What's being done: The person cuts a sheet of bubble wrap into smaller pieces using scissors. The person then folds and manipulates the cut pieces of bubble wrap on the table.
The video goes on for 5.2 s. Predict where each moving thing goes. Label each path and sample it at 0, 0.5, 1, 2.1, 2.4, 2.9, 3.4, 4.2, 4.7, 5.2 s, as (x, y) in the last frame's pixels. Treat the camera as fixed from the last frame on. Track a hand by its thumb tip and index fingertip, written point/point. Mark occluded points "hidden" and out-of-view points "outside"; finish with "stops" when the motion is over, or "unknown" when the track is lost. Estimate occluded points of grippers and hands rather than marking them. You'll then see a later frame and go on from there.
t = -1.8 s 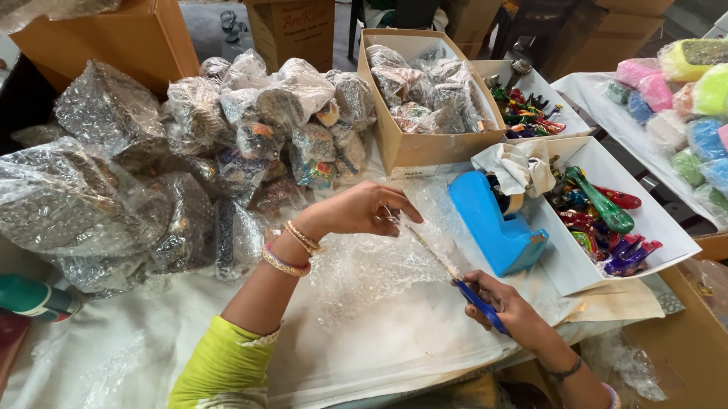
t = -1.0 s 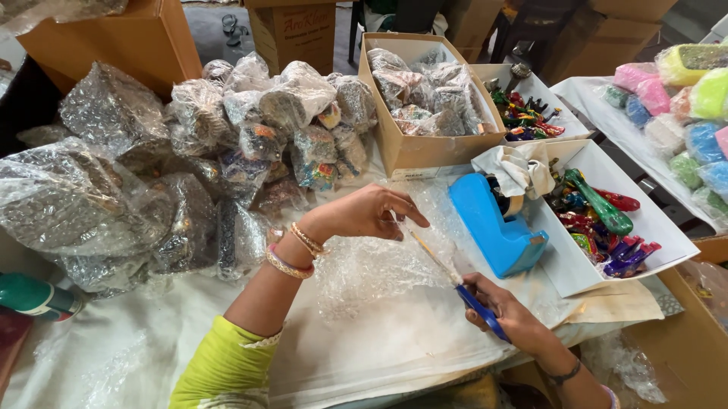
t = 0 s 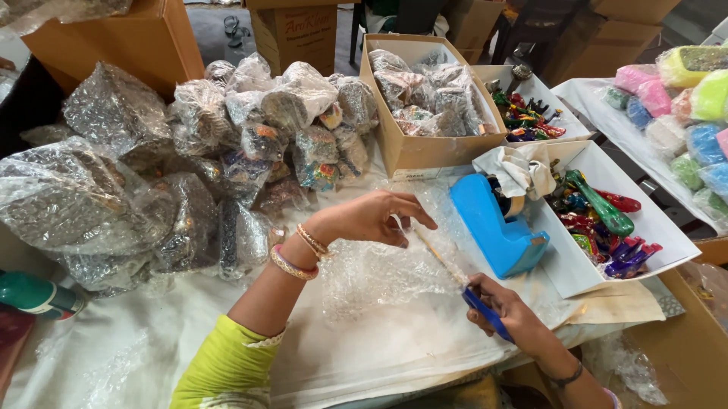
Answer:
blue-handled scissors: (466, 292) (467, 294) (466, 290) (498, 275) (494, 286) (551, 289) stops
clear bubble wrap sheet: (384, 267) (384, 266) (384, 265) (387, 241) (382, 239) (393, 245) (392, 222) (387, 219) (386, 234) (397, 241)
left hand: (409, 248)/(435, 228) (405, 241)/(432, 226) (405, 242)/(436, 225) (395, 222)/(420, 184) (392, 201)/(402, 191) (399, 201)/(408, 205) (368, 176)/(381, 176) (349, 166)/(357, 170) (348, 201)/(347, 201) (369, 240)/(372, 231)
right hand: (467, 316)/(465, 288) (474, 318)/(465, 286) (470, 316)/(462, 294) (492, 297)/(515, 264) (509, 319)/(506, 284) (445, 235)/(445, 202) (435, 208)/(440, 192) (449, 205)/(452, 198) (449, 240)/(450, 226) (443, 248)/(449, 234)

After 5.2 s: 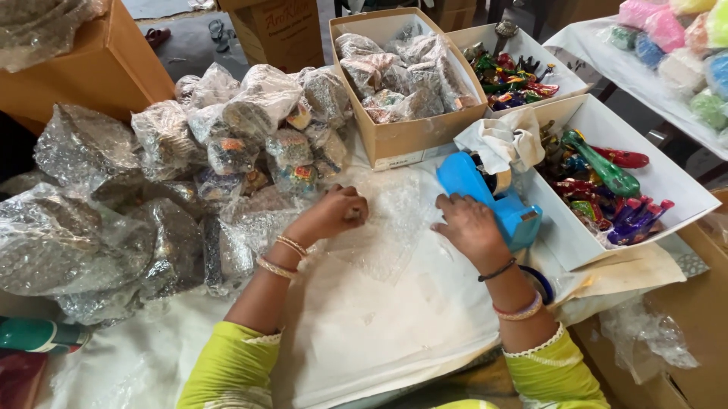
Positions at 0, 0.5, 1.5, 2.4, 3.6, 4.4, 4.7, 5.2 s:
blue-handled scissors: (528, 274) (528, 274) (528, 274) (528, 274) (494, 264) stops
clear bubble wrap sheet: (389, 225) (373, 194) (397, 227) (386, 229) (389, 230) (381, 213) (396, 178) (395, 173)
left hand: (362, 228)/(364, 219) (351, 174)/(349, 168) (374, 217)/(371, 208) (359, 200)/(353, 192) (361, 200)/(358, 193) (359, 190)/(357, 182) (373, 188)/(376, 178) (365, 172)/(358, 143)
right hand: (437, 226)/(441, 211) (422, 215)/(421, 209) (450, 252)/(436, 243) (558, 239)/(557, 231) (494, 275)/(497, 260) (587, 268)/(599, 256) (485, 238)/(455, 215) (418, 177)/(401, 151)

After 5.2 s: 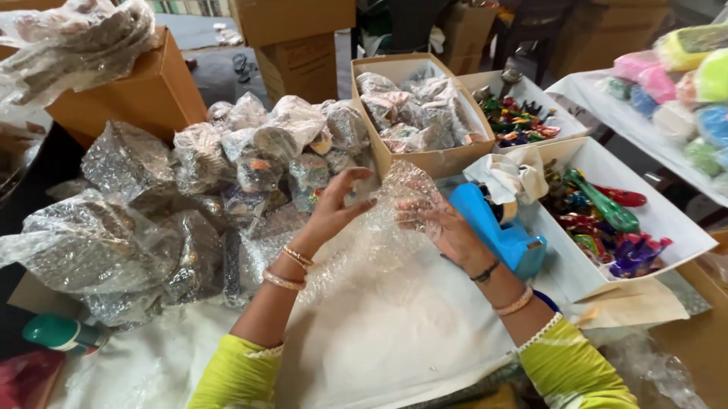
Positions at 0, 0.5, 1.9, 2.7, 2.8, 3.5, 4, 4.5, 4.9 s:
blue-handled scissors: (544, 300) (544, 300) (492, 292) (507, 308) (510, 303) (493, 323) (489, 320) (486, 321) (484, 316)
clear bubble wrap sheet: (404, 204) (383, 226) (394, 253) (387, 251) (388, 251) (393, 253) stops
left hand: (376, 202)/(372, 175) (355, 210)/(361, 198) (409, 278)/(410, 254) (419, 286)/(417, 279) (417, 285)/(419, 277) (421, 284)/(422, 279) (424, 284)/(424, 281) (425, 286)/(426, 281) (427, 287)/(430, 283)
right hand: (425, 210)/(410, 185) (420, 221)/(414, 204) (513, 316)/(501, 291) (527, 349)/(515, 298) (531, 344)/(523, 297) (509, 348)/(498, 344) (504, 341)/(492, 338) (502, 349)/(492, 337) (497, 334)/(487, 335)

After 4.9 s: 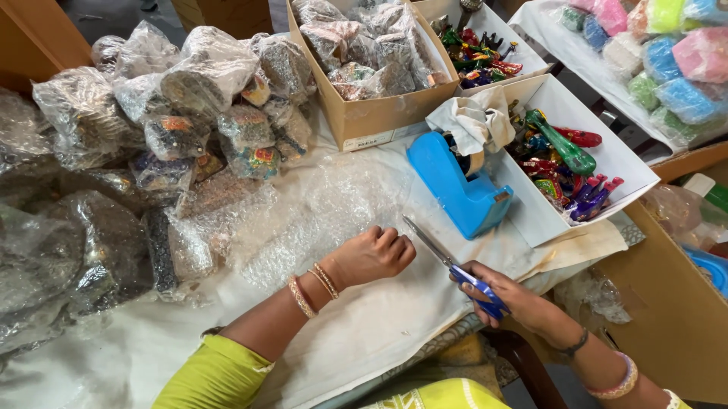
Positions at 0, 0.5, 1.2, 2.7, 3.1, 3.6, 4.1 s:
blue-handled scissors: (453, 268) (461, 268) (454, 264) (446, 232) stops
clear bubble wrap sheet: (357, 216) (358, 215) (362, 214) (344, 204) (355, 195) (360, 160) (368, 135)
left hand: (394, 246)/(397, 242) (395, 247)/(397, 242) (398, 253)/(400, 248) (324, 203)/(308, 198) (337, 205)/(339, 163) (323, 183)/(337, 156) (336, 203)/(355, 165)
right hand: (467, 285)/(456, 285) (472, 284)/(462, 282) (464, 285)/(459, 274) (381, 177)/(369, 169) (387, 167)/(388, 155) (392, 135)/(394, 130) (407, 116)/(411, 97)

